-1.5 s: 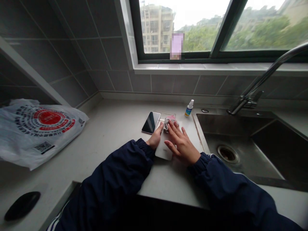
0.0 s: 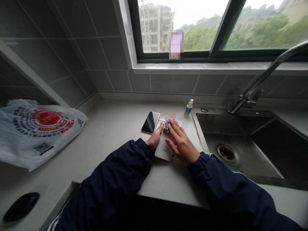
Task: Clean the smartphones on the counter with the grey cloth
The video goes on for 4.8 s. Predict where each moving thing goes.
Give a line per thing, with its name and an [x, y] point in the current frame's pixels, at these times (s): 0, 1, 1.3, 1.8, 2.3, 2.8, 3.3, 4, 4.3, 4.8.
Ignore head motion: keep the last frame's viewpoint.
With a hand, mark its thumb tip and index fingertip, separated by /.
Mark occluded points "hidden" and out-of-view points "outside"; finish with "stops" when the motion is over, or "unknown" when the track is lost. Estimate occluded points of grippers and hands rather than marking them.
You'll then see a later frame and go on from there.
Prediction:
white-backed smartphone: [165, 144] [164, 135] [163, 132] [164, 135] [165, 145] [164, 145] [164, 139] stops
grey cloth: [168, 125] [160, 136] [159, 143] [161, 134] [170, 127] [164, 130] [169, 129] [163, 135] [169, 129] [163, 135]
left hand: [164, 123]/[177, 123] [157, 122]/[173, 126] [154, 122]/[170, 124] [158, 122]/[173, 126] [167, 124]/[176, 122] [164, 125]/[173, 124] [160, 123]/[174, 124] [162, 124]/[174, 125] [160, 122]/[173, 123] [162, 124]/[173, 126]
right hand: [167, 139]/[166, 122] [162, 151]/[156, 135] [163, 153]/[154, 148] [162, 148]/[156, 133] [168, 137]/[172, 118] [165, 143]/[160, 128] [167, 139]/[167, 125] [165, 144]/[158, 135] [168, 138]/[165, 126] [166, 143]/[158, 135]

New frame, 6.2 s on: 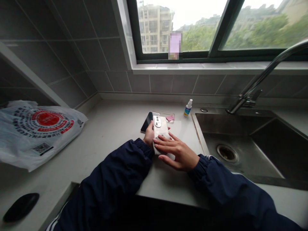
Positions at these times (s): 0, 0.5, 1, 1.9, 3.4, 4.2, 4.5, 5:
white-backed smartphone: [161, 132] [165, 133] [167, 146] [160, 130] [161, 131] [166, 147] [165, 145] [156, 129]
grey cloth: [158, 146] [160, 135] [170, 126] [158, 145] [159, 147] [167, 128] [165, 131] [160, 147]
left hand: [153, 121]/[169, 123] [159, 122]/[172, 126] [166, 125]/[176, 122] [150, 121]/[167, 121] [151, 121]/[169, 123] [165, 124]/[176, 123] [164, 124]/[173, 122] [146, 121]/[163, 121]
right hand: [161, 157]/[152, 147] [160, 151]/[158, 129] [166, 139]/[171, 119] [160, 159]/[152, 142] [161, 155]/[154, 150] [166, 140]/[168, 121] [164, 143]/[163, 125] [160, 154]/[154, 144]

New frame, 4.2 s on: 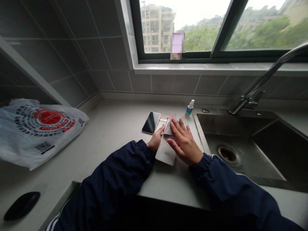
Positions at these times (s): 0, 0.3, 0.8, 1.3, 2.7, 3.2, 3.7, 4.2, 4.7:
white-backed smartphone: [167, 147] [167, 146] [158, 129] [157, 128] [167, 126] [169, 127] [169, 125] [168, 124] [168, 123]
grey cloth: [169, 128] [167, 131] [161, 147] [167, 138] [173, 147] [173, 143] [175, 142] [175, 143] [177, 136]
left hand: [167, 124]/[178, 123] [165, 124]/[174, 122] [148, 121]/[164, 121] [147, 118]/[163, 117] [170, 125]/[169, 120] [171, 129]/[170, 123] [174, 136]/[162, 119] [170, 132]/[160, 119] [169, 130]/[161, 119]
right hand: [168, 140]/[170, 121] [166, 143]/[165, 125] [161, 155]/[156, 144] [168, 141]/[162, 135] [169, 134]/[171, 140] [170, 134]/[168, 136] [171, 134]/[171, 137] [170, 136]/[173, 139] [176, 129]/[175, 132]

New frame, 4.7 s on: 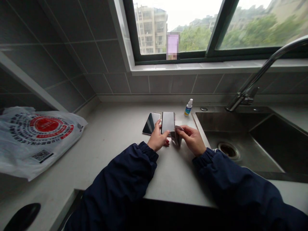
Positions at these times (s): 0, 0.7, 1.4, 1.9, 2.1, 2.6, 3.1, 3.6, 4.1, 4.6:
black-screened smartphone with pale pink edge: [151, 123] [154, 121] [153, 121] [162, 125] [160, 125] [169, 134] [175, 139] [175, 141] stops
grey cloth: [178, 136] [180, 139] [182, 139] [182, 129] [182, 127] [186, 126] [186, 124] [174, 127] [171, 132] [172, 129]
left hand: [169, 130]/[161, 120] [155, 127]/[150, 117] [158, 128]/[144, 111] [168, 125]/[163, 121] [167, 125]/[163, 121] [159, 122]/[172, 122] [167, 126]/[180, 127] [167, 125]/[178, 123] [163, 125]/[177, 124] [164, 125]/[176, 123]
right hand: [176, 129]/[175, 132] [180, 127]/[179, 131] [183, 126]/[181, 131] [184, 122]/[184, 124] [183, 124]/[184, 123] [186, 123]/[188, 121] [183, 125]/[188, 125] [172, 138]/[169, 125] [165, 149]/[163, 128] [170, 141]/[166, 126]

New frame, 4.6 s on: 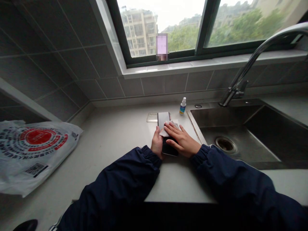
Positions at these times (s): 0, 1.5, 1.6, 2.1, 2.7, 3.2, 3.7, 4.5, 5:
grey cloth: [167, 129] [165, 130] [165, 130] [165, 130] [166, 131] [161, 135] [166, 128] [162, 134] [165, 130]
right hand: [166, 141]/[161, 127] [168, 137]/[164, 127] [168, 137]/[163, 127] [168, 136]/[163, 128] [168, 136]/[163, 128] [163, 148]/[155, 136] [167, 137]/[162, 126] [165, 143]/[157, 134] [167, 137]/[162, 127]

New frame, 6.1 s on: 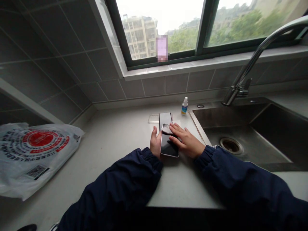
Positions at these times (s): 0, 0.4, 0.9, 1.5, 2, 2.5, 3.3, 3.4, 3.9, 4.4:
black-screened smartphone with pale pink edge: [170, 141] [164, 136] [163, 133] [168, 139] [168, 139] [171, 143] [171, 144] [171, 144] [171, 143] [171, 148]
grey cloth: [171, 128] [165, 135] [161, 146] [170, 126] [169, 125] [171, 124] [173, 126] [173, 126] [173, 126] [169, 134]
left hand: [156, 126]/[172, 124] [150, 126]/[168, 123] [147, 125]/[167, 125] [155, 124]/[170, 121] [158, 124]/[170, 122] [163, 127]/[174, 125] [164, 127]/[178, 129] [162, 125]/[178, 128] [162, 125]/[174, 126] [159, 125]/[174, 125]
right hand: [169, 137]/[166, 126] [167, 147]/[160, 137] [165, 159]/[154, 147] [169, 138]/[166, 123] [171, 135]/[169, 121] [171, 134]/[171, 120] [177, 128]/[171, 122] [177, 127]/[172, 122] [178, 127]/[173, 122] [172, 136]/[166, 129]

